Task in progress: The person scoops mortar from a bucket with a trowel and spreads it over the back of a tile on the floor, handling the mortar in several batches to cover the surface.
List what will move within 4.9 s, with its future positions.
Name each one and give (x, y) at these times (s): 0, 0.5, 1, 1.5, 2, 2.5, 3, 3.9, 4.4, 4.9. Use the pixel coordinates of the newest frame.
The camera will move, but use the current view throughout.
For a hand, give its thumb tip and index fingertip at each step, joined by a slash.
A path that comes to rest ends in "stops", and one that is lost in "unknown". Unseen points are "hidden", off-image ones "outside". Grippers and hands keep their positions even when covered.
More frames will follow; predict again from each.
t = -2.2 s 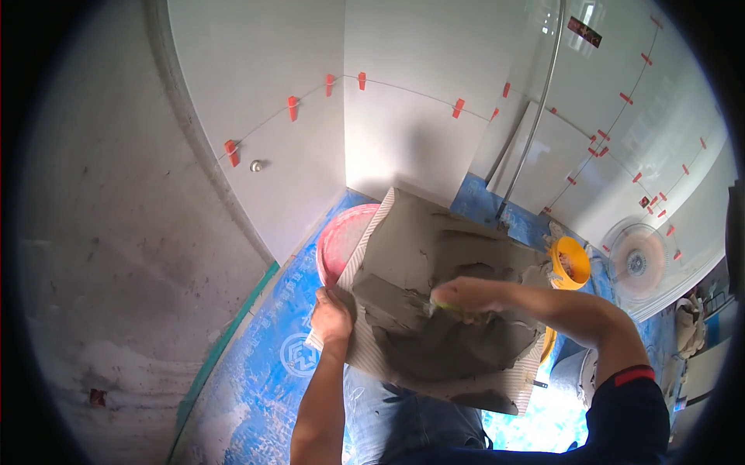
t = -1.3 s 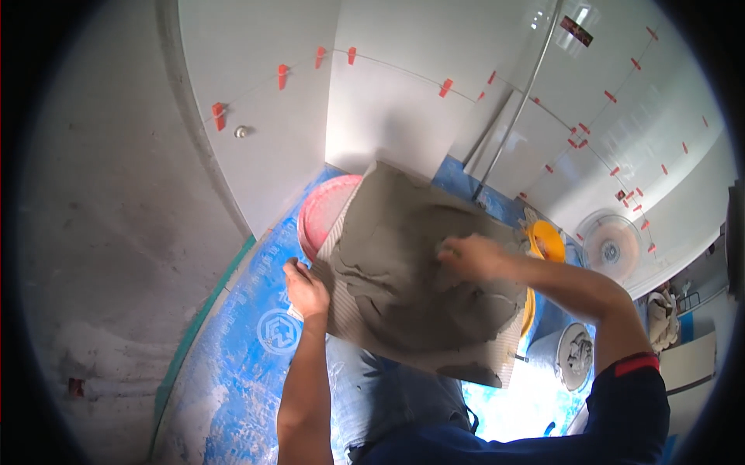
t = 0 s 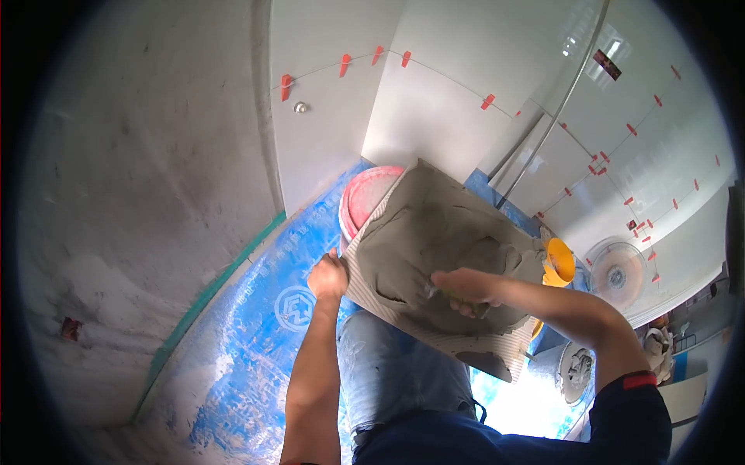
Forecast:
green-handled metal trowel: (414, 287) (500, 290) (543, 299) (548, 305) (535, 356) (500, 353) (505, 382) (528, 401) (444, 384) (422, 342)
left hand: (334, 248)/(332, 262) (335, 249)/(331, 261) (328, 249)/(323, 263) (315, 248)/(310, 262) (324, 247)/(319, 259) (325, 246)/(318, 254) (324, 245)/(318, 252) (320, 246)/(312, 262) (323, 244)/(315, 254) (243, 331)/(250, 349)
right hand: (439, 271)/(448, 289) (514, 299)/(527, 306) (556, 315)/(563, 314) (563, 301)/(573, 320) (549, 372)/(548, 378) (510, 367)/(519, 385) (523, 395)/(520, 415) (528, 426)/(515, 436) (455, 410)/(456, 409) (445, 383)/(441, 378)

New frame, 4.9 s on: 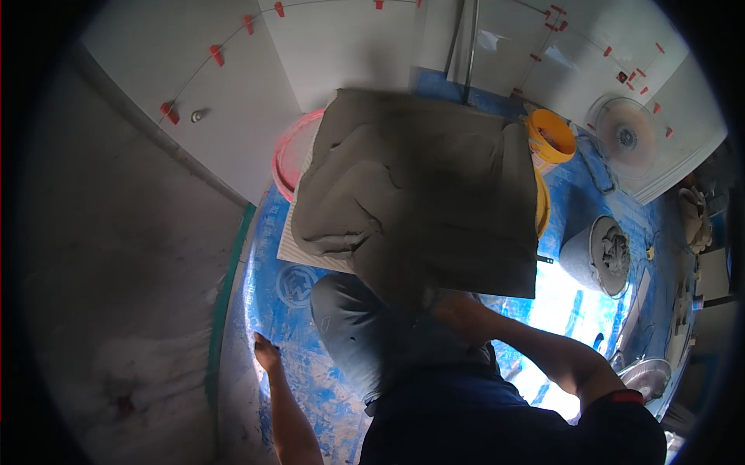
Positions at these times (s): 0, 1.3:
green-handled metal trowel: (402, 282) (346, 269)
left hand: (257, 329)/(272, 341) (312, 388)/(331, 394)
right hand: (439, 322)/(438, 314) (382, 289)/(375, 320)

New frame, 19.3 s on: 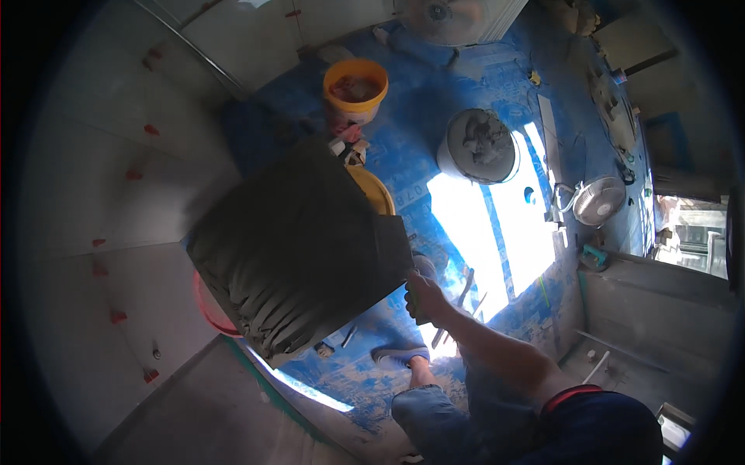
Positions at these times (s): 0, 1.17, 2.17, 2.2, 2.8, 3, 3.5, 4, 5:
green-handled metal trowel: (396, 252) (334, 204) (339, 193) (340, 194) (409, 260) (363, 244) (379, 276) (349, 238) (401, 282)
right hand: (408, 273)/(406, 287) (305, 227)/(304, 234) (321, 205)/(323, 226) (321, 207)/(323, 227) (383, 283)/(387, 295) (356, 271)/(347, 285) (366, 292)/(353, 306) (324, 249)/(315, 263) (401, 313)/(412, 315)

